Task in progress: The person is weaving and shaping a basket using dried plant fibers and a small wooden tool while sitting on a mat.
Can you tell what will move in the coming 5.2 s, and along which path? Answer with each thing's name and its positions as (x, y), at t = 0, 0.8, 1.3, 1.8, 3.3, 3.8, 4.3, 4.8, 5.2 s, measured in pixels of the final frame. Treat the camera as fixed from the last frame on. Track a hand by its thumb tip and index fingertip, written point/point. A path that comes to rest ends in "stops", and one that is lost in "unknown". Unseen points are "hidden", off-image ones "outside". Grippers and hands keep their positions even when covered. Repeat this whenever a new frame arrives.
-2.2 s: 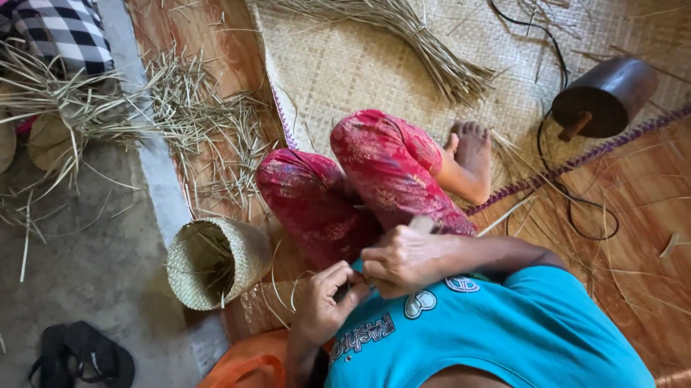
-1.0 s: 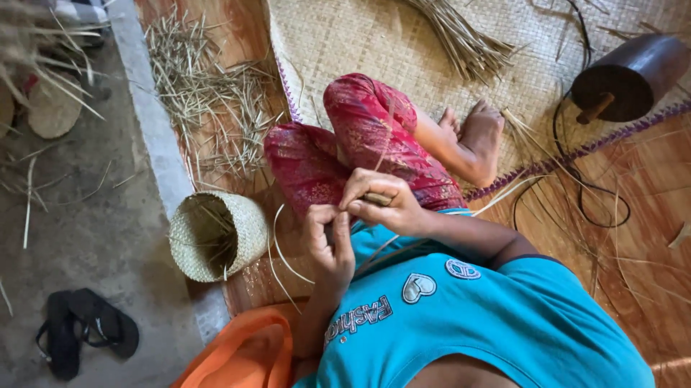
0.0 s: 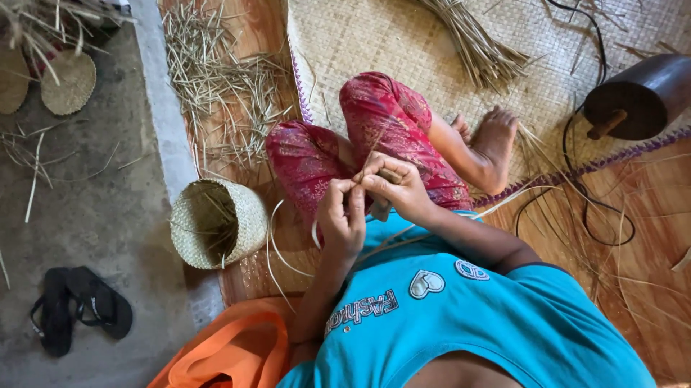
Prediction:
small flat wooden tool: (382, 200) (383, 193) (383, 199) (376, 197) (381, 178) (382, 175) (378, 178) (379, 186) (377, 188)
long thin dried fiber strip: (357, 181) (368, 173) (358, 174) (358, 171) (335, 159) (333, 158) (350, 148) (351, 154) (356, 157)
left hand: (361, 187)/(362, 189) (366, 179)/(370, 186) (354, 180)/(361, 185) (359, 177)/(361, 177) (326, 156)/(327, 152) (324, 147)/(325, 144) (350, 159)/(350, 158) (353, 162)/(354, 163) (355, 163)/(356, 168)
right hand: (363, 176)/(366, 181) (376, 156)/(369, 154) (365, 159)/(363, 162) (359, 160)/(358, 159) (355, 172)/(353, 173) (354, 177)/(351, 171) (355, 158)/(354, 153) (357, 153)/(358, 152) (360, 145)/(360, 149)

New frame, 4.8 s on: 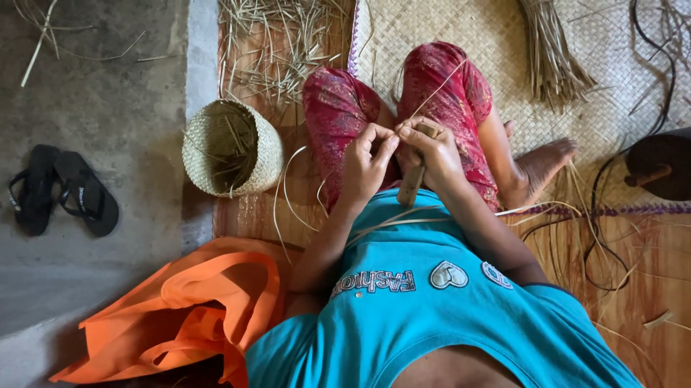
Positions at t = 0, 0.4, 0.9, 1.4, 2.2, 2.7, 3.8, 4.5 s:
small flat wooden tool: (412, 172) (410, 174) (418, 162) (415, 177) (412, 172) (415, 169) (421, 161) (416, 173)
long thin dried fiber strip: (396, 131) (400, 136) (398, 144) (396, 140) (407, 143) (409, 150) (396, 143) (398, 134)
left hand: (396, 140)/(397, 142) (398, 142)/(396, 147) (394, 153)/(392, 159) (393, 146)/(391, 152) (406, 150)/(404, 154) (408, 157)/(406, 161) (394, 150)/(393, 157) (395, 141)/(396, 142)
right hand: (402, 131)/(402, 131) (407, 124)/(405, 128) (428, 106)/(425, 109) (399, 139)/(402, 143) (420, 123)/(412, 121) (424, 121)/(419, 113) (423, 113)/(417, 110) (402, 131)/(402, 130)

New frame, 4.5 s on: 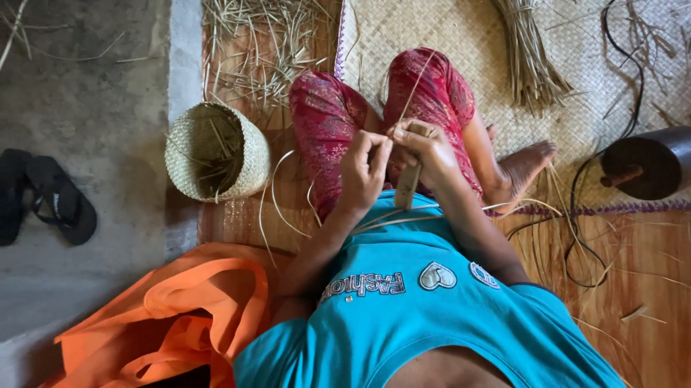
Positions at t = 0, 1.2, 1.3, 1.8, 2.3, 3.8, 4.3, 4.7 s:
long thin dried fiber strip: (391, 136) (382, 143) (381, 143) (373, 132) (367, 135) (382, 131) (389, 133) (395, 133)
left hand: (388, 143)/(389, 144) (380, 147)/(381, 145) (381, 145)/(380, 144) (368, 130)/(370, 129) (364, 120)/(367, 121) (380, 134)/(381, 131) (392, 139)/(392, 139) (397, 139)/(395, 140)
right hand: (395, 133)/(394, 132) (388, 153)/(389, 148) (387, 151)/(389, 149) (383, 150)/(382, 147) (380, 153)/(382, 149) (383, 141)/(386, 137) (395, 133)/(397, 134) (399, 127)/(396, 128)

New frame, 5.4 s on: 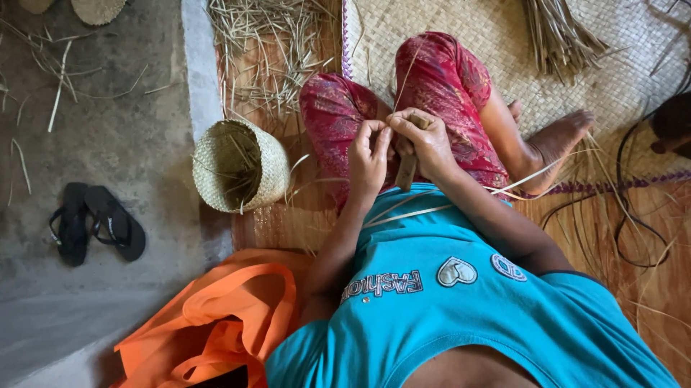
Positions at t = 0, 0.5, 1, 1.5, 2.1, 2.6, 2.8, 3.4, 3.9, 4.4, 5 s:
small flat wooden tool: (407, 164) (402, 168) (404, 167) (400, 168) (403, 169) (422, 170) (422, 166) (417, 168) (418, 169) (409, 161) (410, 163)
left hand: (387, 130)/(391, 132) (390, 129)/(391, 131) (386, 126)/(385, 130) (392, 131)/(392, 134) (385, 131)/(389, 134) (389, 134)/(388, 132) (384, 133)/(383, 131) (377, 131)/(381, 131) (378, 130)/(383, 130) (384, 123)/(383, 120) (385, 105)/(386, 106)
right hand: (393, 122)/(392, 121) (396, 123)/(392, 124) (394, 127)/(390, 125) (400, 124)/(396, 125) (396, 124)/(393, 125) (392, 145)/(391, 137) (397, 142)/(394, 136) (394, 143)/(397, 141) (393, 142)/(397, 140) (391, 126)/(393, 123) (396, 121)/(397, 122)

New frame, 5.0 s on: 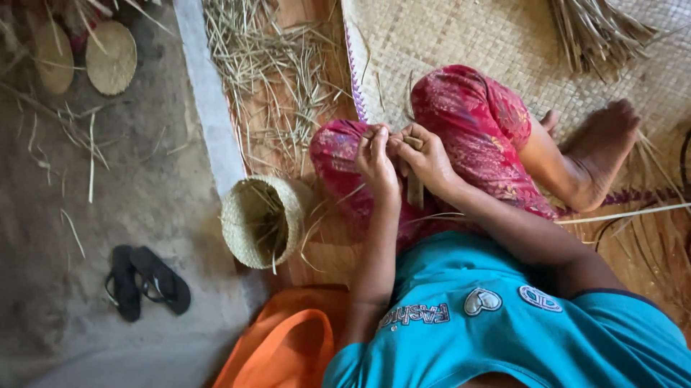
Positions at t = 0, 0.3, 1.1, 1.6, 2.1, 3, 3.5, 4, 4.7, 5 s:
small flat wooden tool: (415, 181) (425, 183) (515, 214) (550, 211) (550, 198) (547, 185) (548, 188) (568, 180) (548, 188) (546, 190)
long thin dried fiber strip: (390, 136) (397, 132) (528, 157) (571, 162) (578, 148) (563, 136) (566, 129) (561, 134) (552, 143) (557, 142)
left hand: (380, 129)/(382, 130) (385, 116)/(385, 115) (534, 160)/(533, 152) (576, 167)/(577, 165) (597, 155)/(590, 158) (579, 139)/(577, 142) (579, 133)/(574, 133) (563, 137)/(558, 141) (561, 144)/(558, 147) (568, 145)/(566, 150)
right hand: (393, 144)/(394, 145) (407, 143)/(409, 142) (522, 163)/(522, 158) (568, 166)/(569, 161) (576, 149)/(570, 144) (556, 135)/(555, 136) (560, 137)/(557, 131) (575, 128)/(572, 127) (551, 143)/(549, 141) (554, 141)/(550, 143)

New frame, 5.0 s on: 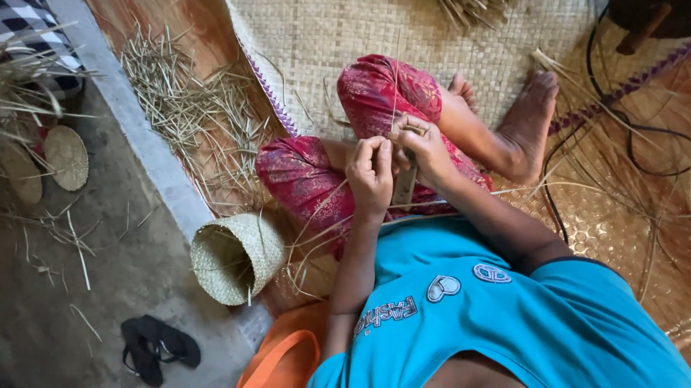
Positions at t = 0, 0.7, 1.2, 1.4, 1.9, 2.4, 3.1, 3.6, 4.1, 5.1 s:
small flat wooden tool: (405, 179) (407, 181) (411, 179) (407, 175) (419, 157) (402, 177) (406, 175) (406, 175) (404, 178) (402, 180)
long thin dried fiber strip: (390, 138) (388, 135) (404, 140) (391, 137) (398, 149) (383, 146) (392, 143) (397, 144) (387, 145) (383, 146)
left hand: (390, 143)/(394, 145) (390, 138)/(395, 140) (403, 145)/(408, 150) (390, 140)/(399, 149) (396, 151)/(401, 155) (383, 147)/(387, 149) (391, 147)/(393, 152) (399, 149)/(401, 156) (387, 149)/(389, 155) (390, 148)/(393, 154)
right hand: (394, 134)/(394, 136) (395, 133)/(395, 134) (405, 115)/(404, 140) (416, 106)/(392, 136) (409, 125)/(411, 120) (389, 144)/(389, 143) (399, 139)/(396, 140) (400, 124)/(397, 143) (392, 138)/(389, 136) (388, 145)/(387, 142)

